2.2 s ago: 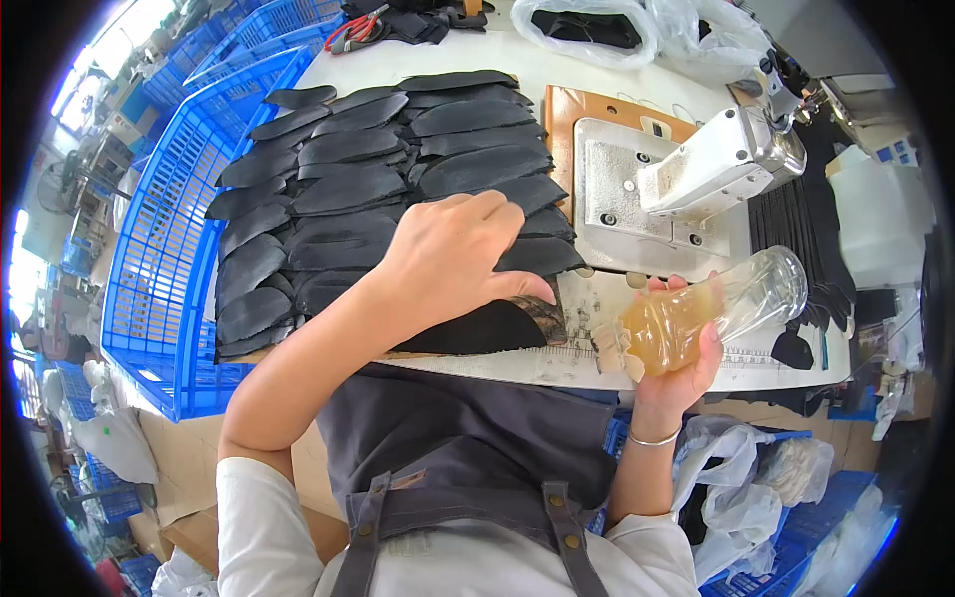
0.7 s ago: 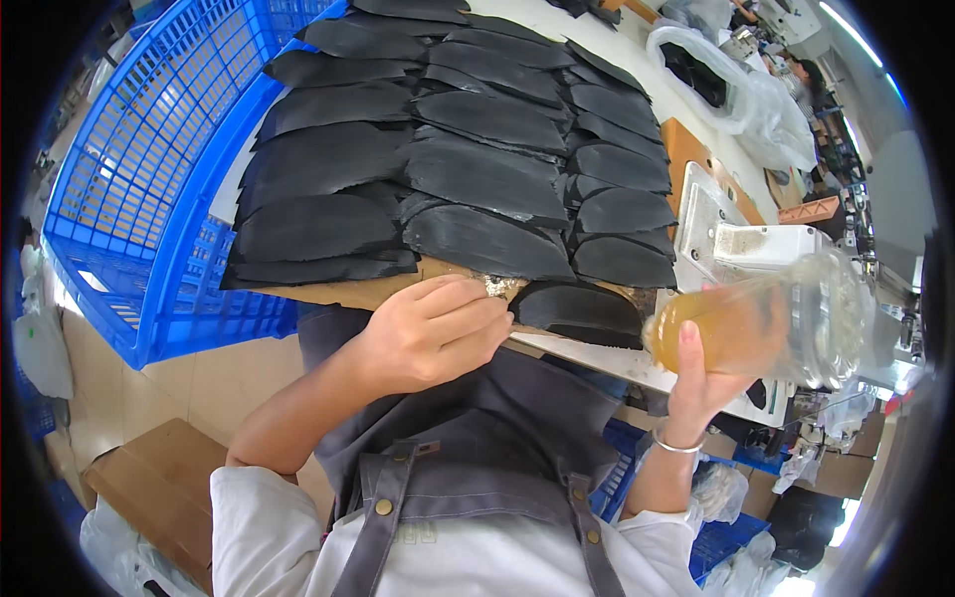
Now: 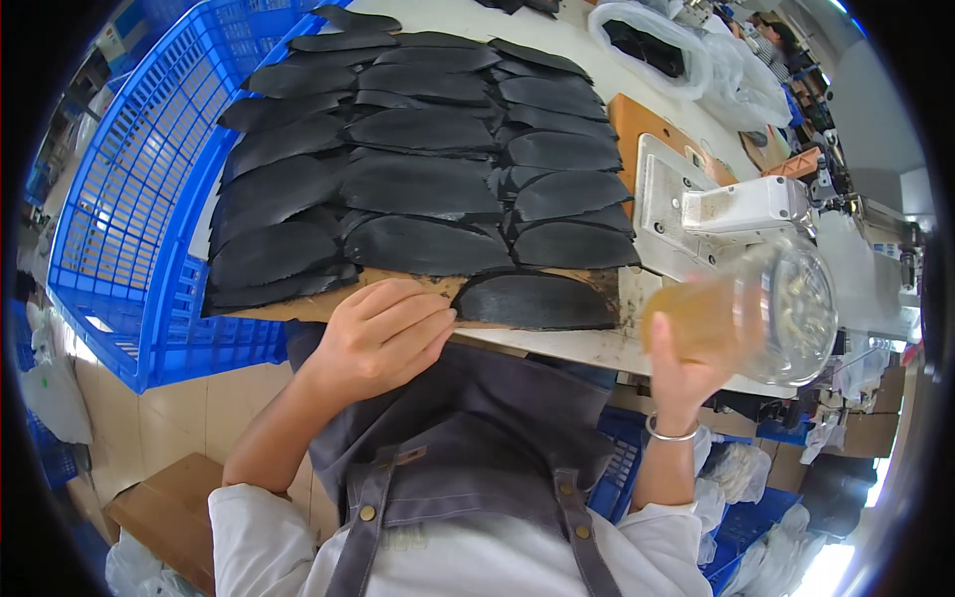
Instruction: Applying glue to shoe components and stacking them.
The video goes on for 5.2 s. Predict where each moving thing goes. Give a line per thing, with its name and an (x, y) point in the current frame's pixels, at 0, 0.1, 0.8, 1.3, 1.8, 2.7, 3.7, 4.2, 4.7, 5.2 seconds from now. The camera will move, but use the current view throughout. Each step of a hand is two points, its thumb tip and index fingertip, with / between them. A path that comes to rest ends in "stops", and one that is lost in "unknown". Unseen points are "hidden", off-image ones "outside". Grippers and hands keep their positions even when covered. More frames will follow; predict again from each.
clear glue bottle with cloth tip: (734, 316) (763, 349) (710, 323) (708, 321) (709, 319) (712, 325) (605, 278) (690, 282) (634, 328) (733, 329)
black curved shoe piece: (533, 300) (533, 300) (572, 311) (502, 257) (223, 36) (348, 69) (330, 55) stops
left hand: (441, 328)/(443, 319) (452, 328)/(444, 323) (585, 330)/(592, 297) (510, 222)/(492, 221) outside/(202, 11) (367, 60)/(342, 62) (437, 339)/(451, 317) (436, 331)/(445, 320) (429, 331)/(444, 317) (504, 348)/(495, 328)
right hand: (639, 321)/(690, 278) (706, 324)/(771, 301) (733, 333)/(718, 284) (732, 335)/(717, 285) (731, 330)/(717, 284) (732, 334)/(717, 289) (464, 346)/(551, 194) (586, 302)/(664, 231) (615, 341)/(723, 271) (744, 333)/(740, 297)

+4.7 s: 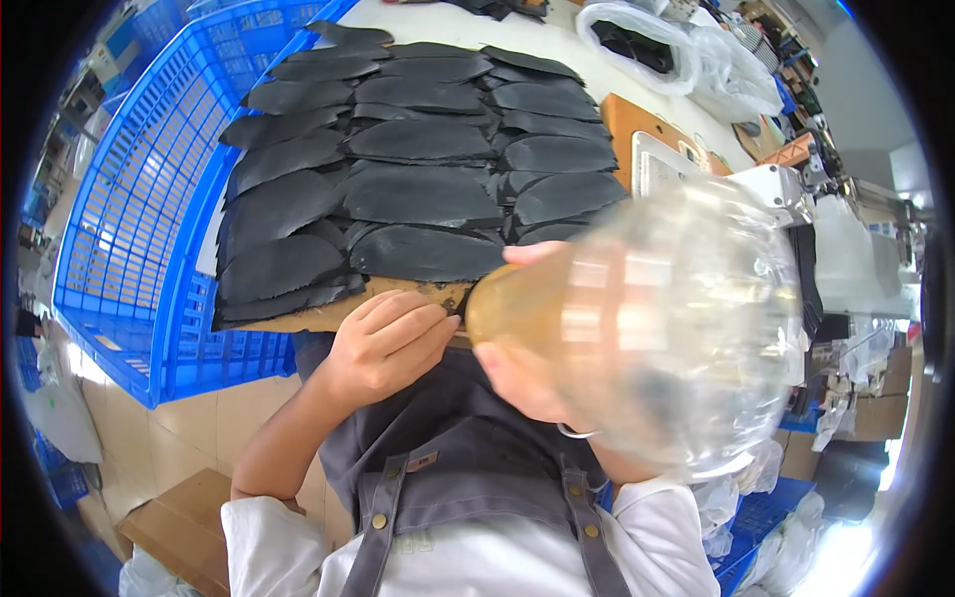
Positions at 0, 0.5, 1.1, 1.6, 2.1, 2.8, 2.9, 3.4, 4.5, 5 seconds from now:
clear glue bottle with cloth tip: (634, 321) (734, 317) (717, 316) (718, 316) (717, 312) (719, 311) (714, 312) (604, 299) (700, 321) (716, 307)
black curved shoe piece: (525, 306) (525, 306) (562, 307) (447, 223) (307, 120) (285, 128) stops
left hand: (435, 336)/(448, 321) (509, 349)/(499, 329) (584, 321)/(579, 298) (430, 189)/(414, 196) (307, 107)/(296, 108) (443, 333)/(451, 309) (444, 337)/(453, 315) (447, 340)/(453, 322) (434, 335)/(444, 321) (552, 345)/(552, 317)
right hand: (617, 335)/(718, 260) (744, 321)/(738, 286) (737, 325)/(721, 278) (737, 328)/(725, 281) (732, 316)/(721, 280) (721, 343)/(737, 258) (696, 348)/(732, 248) (465, 346)/(587, 179) (581, 334)/(670, 247) (735, 311)/(718, 274)

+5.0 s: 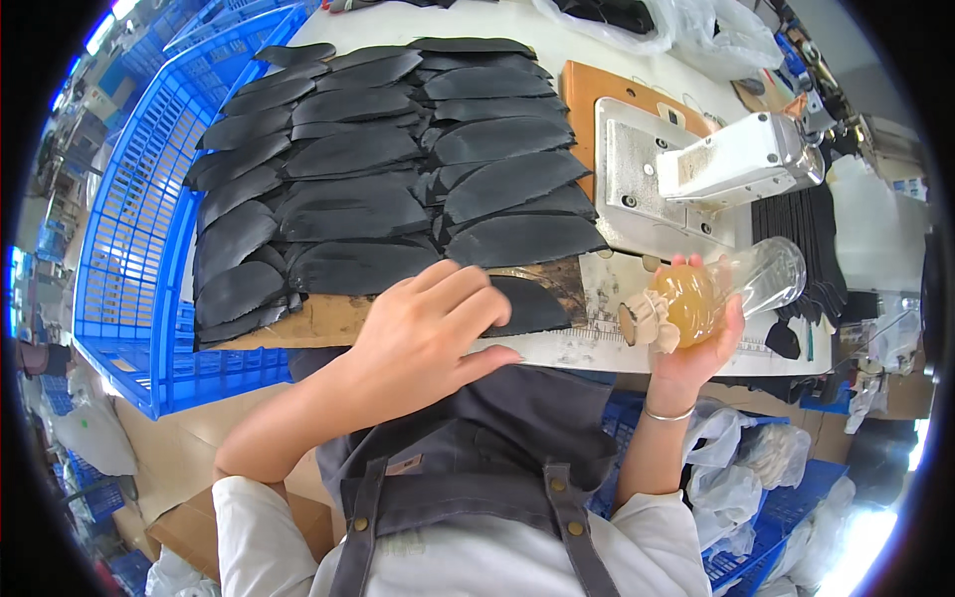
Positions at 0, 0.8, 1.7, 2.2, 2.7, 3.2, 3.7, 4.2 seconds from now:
clear glue bottle with cloth tip: (716, 294) (708, 294) (717, 289) (717, 301) (474, 292) (583, 264) (543, 349) (759, 319)
black curved shoe piece: (530, 304) (458, 277) (266, 226) (231, 222) stops
left hand: (498, 353)/(485, 324) (462, 276)/(439, 275) (259, 220)/(238, 225) (382, 341)/(381, 321) (390, 355)/(394, 332) (393, 351)/(394, 336) (390, 345)/(389, 331) (432, 349)/(409, 340)
right hand: (738, 299)/(718, 254) (732, 305)/(713, 253) (735, 297)/(709, 256) (725, 333)/(732, 234) (373, 368)/(462, 176) (468, 301)/(575, 184) (438, 356)/(564, 216) (737, 312)/(784, 284)

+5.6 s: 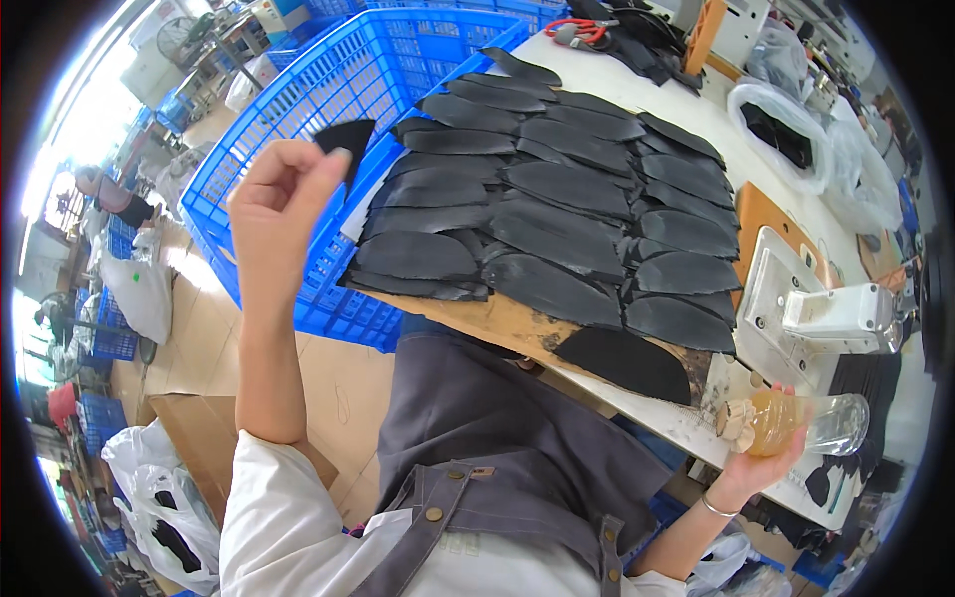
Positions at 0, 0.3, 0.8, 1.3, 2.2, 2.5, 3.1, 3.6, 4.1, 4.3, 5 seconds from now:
clear glue bottle with cloth tip: (791, 424) (793, 421) (796, 421) (680, 361) (771, 446) (728, 415) (788, 425) (786, 422) (791, 424) (792, 422) (788, 430)
black curved shoe piece: (349, 146) (437, 227) (415, 229) stops
black curved shoe piece: (624, 363) (624, 363) (624, 363) (624, 363) (624, 363) (624, 363) (624, 363) (652, 373) (577, 264) (502, 165) (598, 109)
left hand: (343, 165)/(333, 173) (434, 243)/(420, 237) (526, 354)/(531, 339) (532, 372)/(551, 356) (532, 365)/(547, 357) (527, 363)/(544, 354) (633, 408)/(643, 382) (646, 381)/(641, 364) (569, 239)/(560, 242) (482, 153)/(478, 163) (591, 101)/(579, 99)
right hand: (803, 428)/(803, 393) (805, 425)/(803, 391) (800, 439)/(819, 380) (560, 379)/(711, 270) (699, 421)/(829, 379) (610, 392)/(706, 312) (804, 432)/(802, 398) (798, 432)/(800, 391) (803, 431)/(800, 394) (801, 429)/(799, 392) (796, 442)/(803, 397)

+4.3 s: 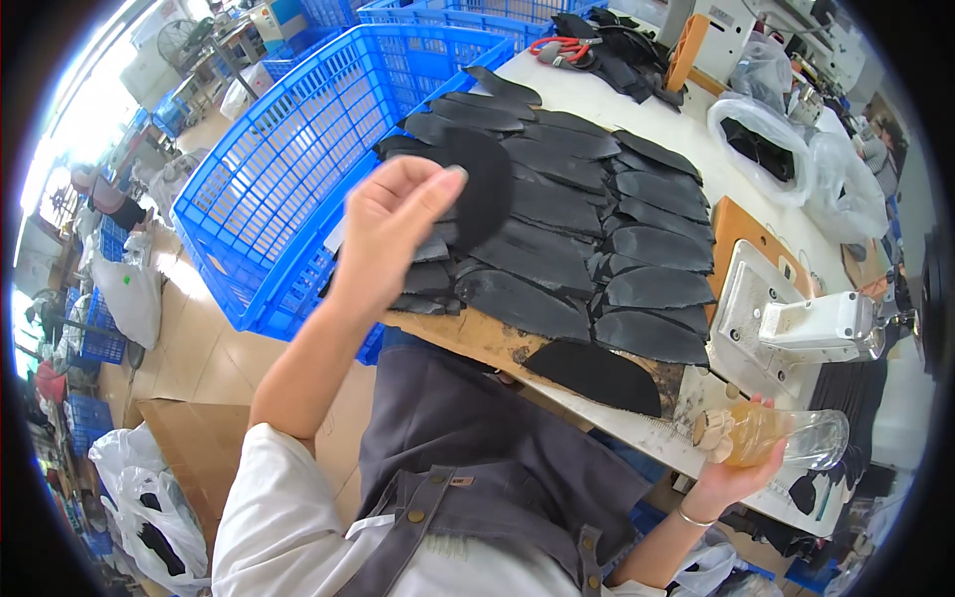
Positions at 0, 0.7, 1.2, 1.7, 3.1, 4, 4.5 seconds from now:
clear glue bottle with cloth tip: (773, 436) (768, 444) (771, 443) (775, 438) (737, 377) (793, 460) (764, 436)
black curved shoe piece: (477, 187) (579, 130) (570, 149) stops
black curved shoe piece: (594, 375) (594, 375) (594, 375) (594, 375) (594, 375) (594, 375) (631, 401)
left hand: (457, 176)/(453, 185) (573, 122)/(561, 119) (584, 142)/(554, 122) (518, 370)/(529, 358) (512, 377)/(520, 371) (510, 376)/(513, 367) (629, 422)/(646, 390)
right hand: (782, 442)/(780, 405) (776, 455)/(784, 411) (774, 456)/(782, 411) (783, 453)/(793, 405) (651, 374)/(735, 332) (719, 430)/(794, 414) (782, 447)/(782, 403)

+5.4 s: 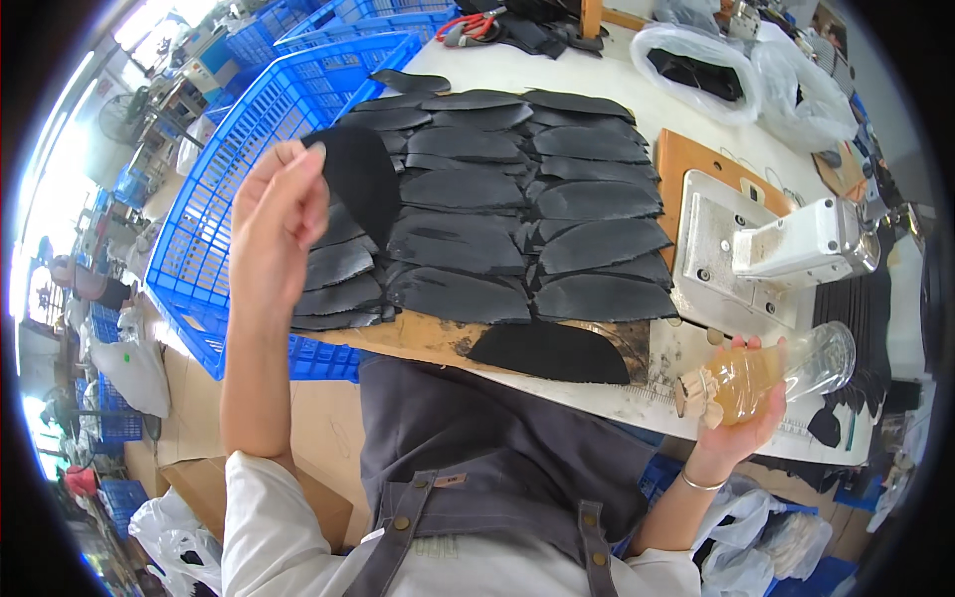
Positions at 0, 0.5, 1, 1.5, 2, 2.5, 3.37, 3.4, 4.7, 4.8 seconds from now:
clear glue bottle with cloth tip: (767, 374) (769, 374) (773, 378) (779, 383) (559, 350) (647, 322) (741, 381) (760, 387) (756, 370) (756, 368)
black curved shoe piece: (363, 179) (476, 110) (490, 147) (462, 144) stops
black curved shoe piece: (549, 351) (549, 351) (549, 351) (549, 351) (549, 351) (549, 351) (549, 351) (549, 351) (596, 360) (593, 358)
left hand: (314, 150)/(314, 160) (479, 98)/(469, 97) (511, 134)/(488, 119) (460, 357)/(466, 343) (455, 376)/(471, 361) (456, 373)/(467, 363) (457, 371)/(461, 360) (461, 371)/(462, 359) (581, 399)/(604, 364) (582, 391)/(595, 356)

